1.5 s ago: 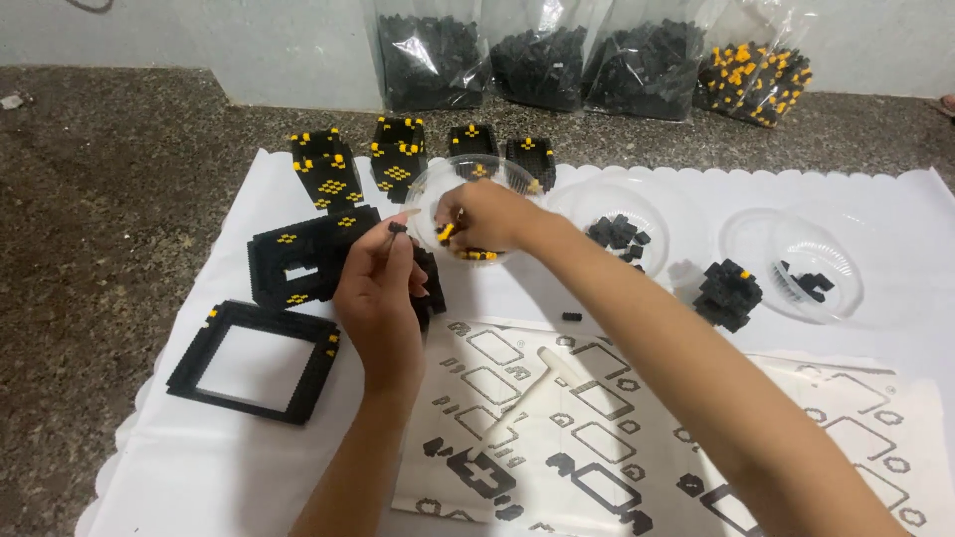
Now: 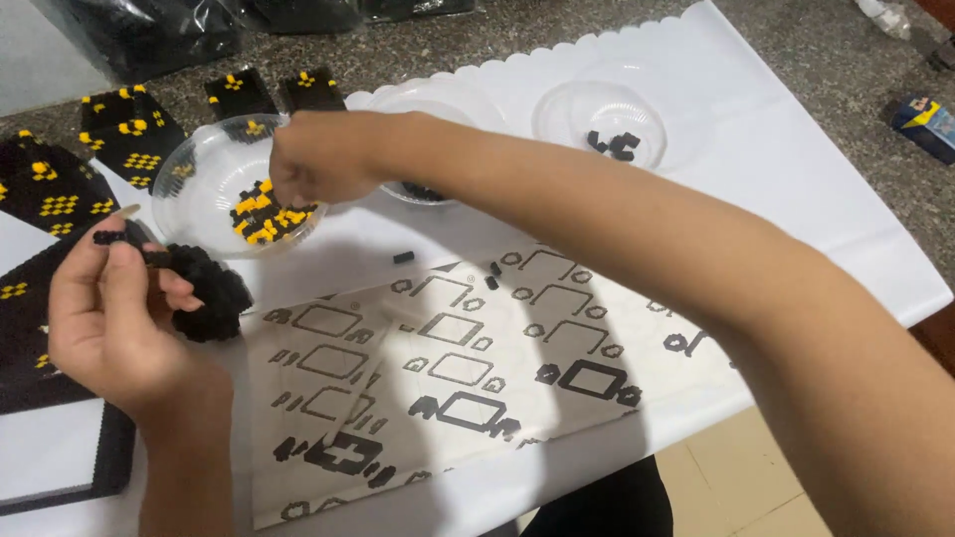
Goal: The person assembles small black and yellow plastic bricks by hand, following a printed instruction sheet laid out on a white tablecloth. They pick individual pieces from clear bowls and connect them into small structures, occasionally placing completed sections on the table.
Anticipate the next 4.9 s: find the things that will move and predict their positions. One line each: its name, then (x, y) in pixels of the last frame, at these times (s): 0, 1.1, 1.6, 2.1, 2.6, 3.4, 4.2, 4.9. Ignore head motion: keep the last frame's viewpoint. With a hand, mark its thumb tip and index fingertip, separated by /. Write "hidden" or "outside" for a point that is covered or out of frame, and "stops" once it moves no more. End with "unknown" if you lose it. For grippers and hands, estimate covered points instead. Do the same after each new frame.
small black brick assembly: (131, 243) (87, 243) (90, 241) (95, 239) (99, 240) (96, 239) (88, 241) (83, 241)
left hand: (123, 252)/(117, 225) (95, 263)/(94, 227) (103, 260)/(100, 229) (104, 258)/(102, 229) (104, 257)/(100, 228) (107, 259)/(106, 233) (101, 256)/(101, 236) (94, 257)/(100, 236)
right hand: (304, 182)/(297, 211) (288, 197)/(251, 204) (281, 197)/(253, 188) (256, 162)/(265, 173) (268, 229)/(247, 208) (246, 193)/(237, 189) (275, 191)/(266, 190) (249, 198)/(237, 194)

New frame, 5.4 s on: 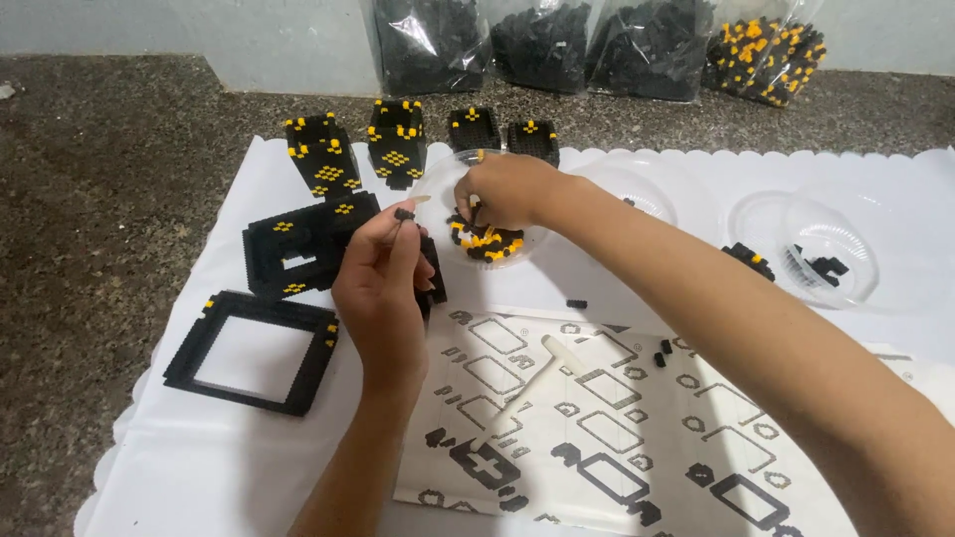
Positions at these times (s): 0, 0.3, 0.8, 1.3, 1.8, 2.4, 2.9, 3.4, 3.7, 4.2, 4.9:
small black brick assembly: (404, 215) (405, 215) (407, 216) (407, 217) (409, 219) (501, 256) (648, 315) (635, 327) (637, 329) (642, 331) (649, 334)
tiny yellow brick: hidden hidden hidden hidden hidden hidden (719, 369) (753, 355) (751, 345) (717, 342) (674, 339)
tiny yellow brick: hidden hidden hidden hidden hidden hidden hidden (691, 365) (671, 385) stops
left hand: (405, 232)/(409, 212) (406, 231)/(408, 215) (407, 232)/(414, 219) (410, 231)/(417, 219) (415, 234)/(410, 220) (499, 265)/(502, 244) (648, 321)/(652, 305) (623, 329)/(638, 303) (633, 336)/(645, 315) (625, 337)/(635, 323) (652, 347)/(641, 315)
right hand: (480, 220)/(468, 215) (478, 233)/(467, 233) (497, 229)/(480, 224) (497, 221)/(485, 213) (510, 204)/(493, 216) (693, 319)/(711, 341) (687, 385)/(675, 381) (715, 371)/(694, 363) (722, 356)/(689, 340) (744, 308)/(721, 304) (677, 357)/(665, 336)

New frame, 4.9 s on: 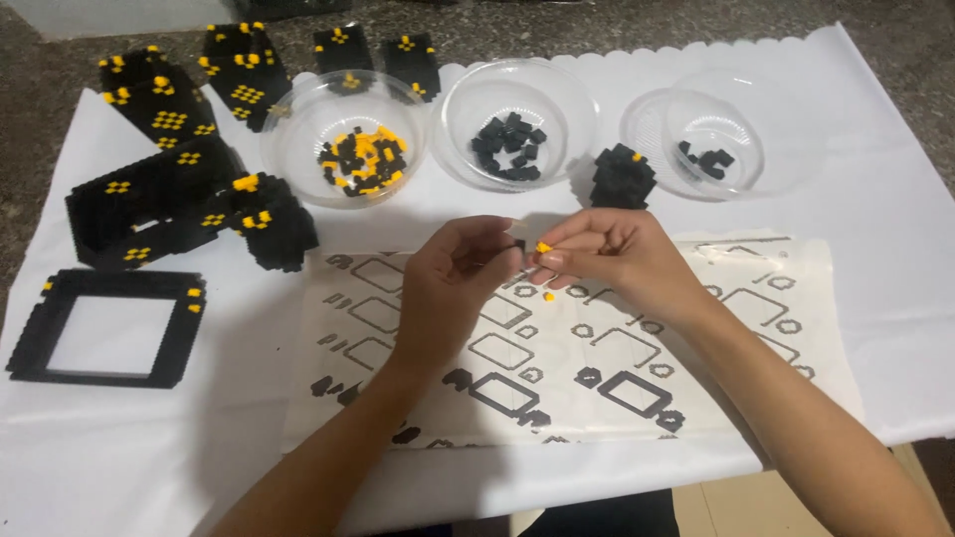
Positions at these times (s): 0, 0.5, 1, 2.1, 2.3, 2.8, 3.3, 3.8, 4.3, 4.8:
small black brick assembly: (515, 246) (524, 249) (526, 252) (526, 253) (526, 253) (526, 254) (526, 255) (545, 251) (556, 254) (550, 257)
tiny yellow brick: (543, 248) (539, 250) (539, 251) (539, 253) (539, 254) (537, 254) (539, 254) (558, 251) (570, 254) (560, 258)
left hand: (517, 258)/(508, 228) (519, 259)/(511, 229) (520, 264)/(512, 232) (522, 264)/(514, 235) (523, 263)/(514, 235) (521, 263)/(514, 237) (521, 264)/(517, 236) (542, 257)/(538, 234) (553, 265)/(552, 238) (540, 257)/(537, 227)
right hand: (545, 265)/(537, 247) (545, 265)/(541, 247) (543, 269)/(539, 249) (542, 270)/(537, 248) (542, 271)/(536, 249) (541, 273)/(535, 250) (543, 275)/(536, 250) (562, 262)/(559, 246) (575, 269)/(573, 255) (561, 270)/(557, 244)

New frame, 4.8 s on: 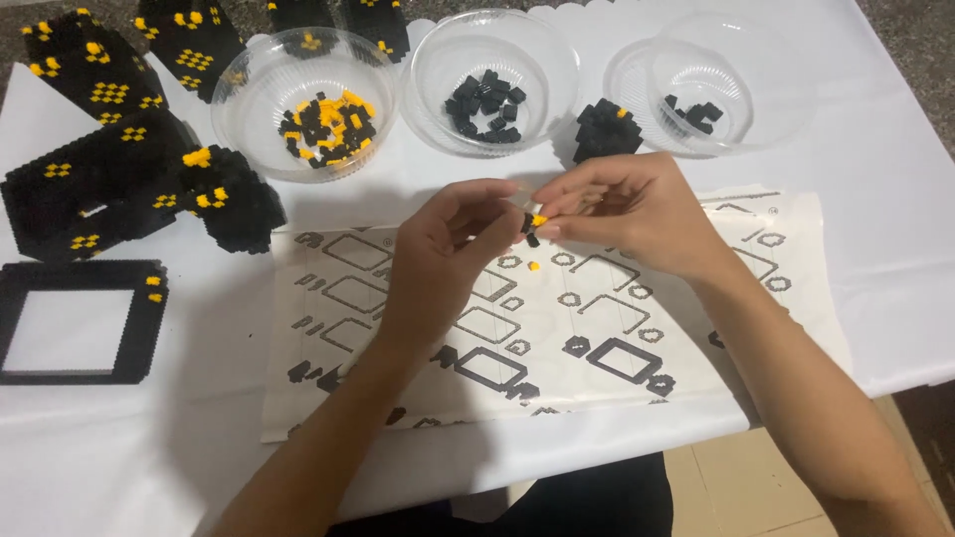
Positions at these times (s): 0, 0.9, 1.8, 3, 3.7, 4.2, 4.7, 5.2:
small black brick assembly: (528, 221) (481, 279) (490, 274) (491, 261) (497, 231) (505, 237) (472, 213) (472, 222)
tiny yellow brick: (539, 221) (498, 271) (501, 269) (509, 260) (513, 227) (522, 232) (488, 210) (491, 220)
left hand: (517, 220)/(513, 189) (388, 319)/(407, 276) (456, 332)/(467, 276) (487, 275)/(502, 238) (495, 250)/(501, 207) (500, 256)/(500, 206) (477, 223)/(485, 193) (488, 232)/(489, 209)
right hand: (541, 234)/(535, 205) (507, 273)/(501, 256) (516, 271)/(513, 242) (593, 195)/(584, 176) (589, 186)/(581, 168) (582, 208)/(569, 191) (582, 217)/(568, 197) (552, 269)/(534, 255)

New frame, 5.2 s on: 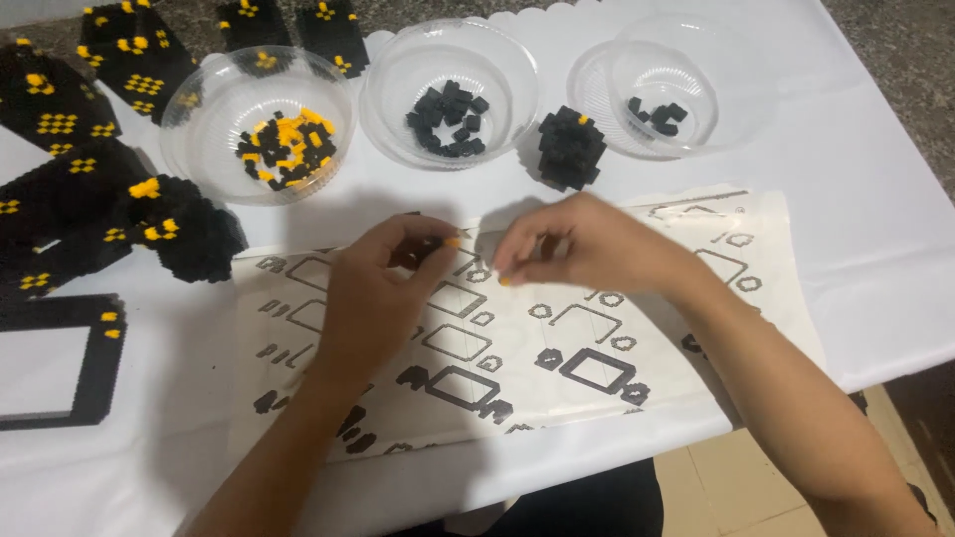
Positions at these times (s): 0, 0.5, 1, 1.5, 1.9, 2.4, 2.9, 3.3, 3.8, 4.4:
small black brick assembly: (433, 245) (444, 249) (452, 243) (455, 243) (454, 242) (445, 258) (434, 305) (429, 300) stops
small white plastic hammer: hidden (304, 357) (304, 357) (304, 357) (304, 357) (317, 332) (328, 310) (337, 294) (418, 309) (436, 309)
tiny yellow brick: (452, 242) (461, 247) (464, 240) (467, 239) (465, 241) (457, 260) (449, 294) stops
tiny yellow brick: (504, 280) (492, 240) (482, 235) (478, 237) (476, 238) (466, 257) (456, 293) stops
left hand: (449, 254)/(449, 230) (458, 256)/(454, 232) (464, 245)/(460, 229) (464, 248)/(458, 230) (465, 248)/(457, 230) (447, 258)/(437, 238) (397, 293)/(390, 261) (301, 367)/(312, 295) (402, 368)/(407, 316) (417, 388)/(428, 317)
right hand: (516, 288)/(497, 275) (494, 229)/(480, 235) (477, 225)/(476, 199) (482, 228)/(479, 202) (478, 230)/(479, 199) (470, 253)/(457, 234) (467, 296)/(453, 266) (473, 291)/(457, 259) (478, 294)/(482, 281) (476, 294)/(484, 284)

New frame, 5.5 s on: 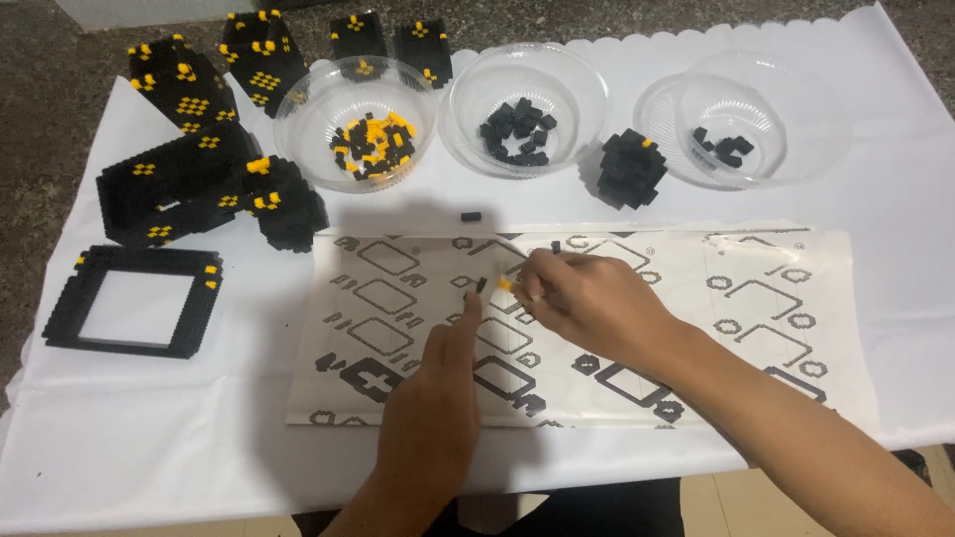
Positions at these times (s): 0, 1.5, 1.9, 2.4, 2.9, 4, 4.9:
small black brick assembly: (482, 286) (474, 286) (478, 279) (361, 226) (221, 163) (453, 223) (488, 238)
small white plastic hammer: (488, 289) (406, 295) (404, 298) (401, 301) (401, 301) hidden hidden
tiny yellow brick: (501, 283) (492, 281) (497, 270) (373, 210) (224, 140) (474, 220) (502, 252)
tiny yellow brick: (507, 285) (502, 283) (433, 244) (337, 190) (228, 128) (484, 224) (499, 241)
left hand: (456, 379)/(474, 301) (359, 353)/(386, 304) (500, 246)/(506, 208) (437, 192)/(422, 171) (236, 129)/(200, 124) (477, 239)/(466, 201) (488, 251)/(487, 200)
right hand: (527, 293)/(541, 294) (506, 297)/(526, 280) (513, 279)/(515, 266) (515, 250)/(513, 227) (357, 87)/(357, 90) (522, 226)/(513, 211) (519, 228)/(509, 243)

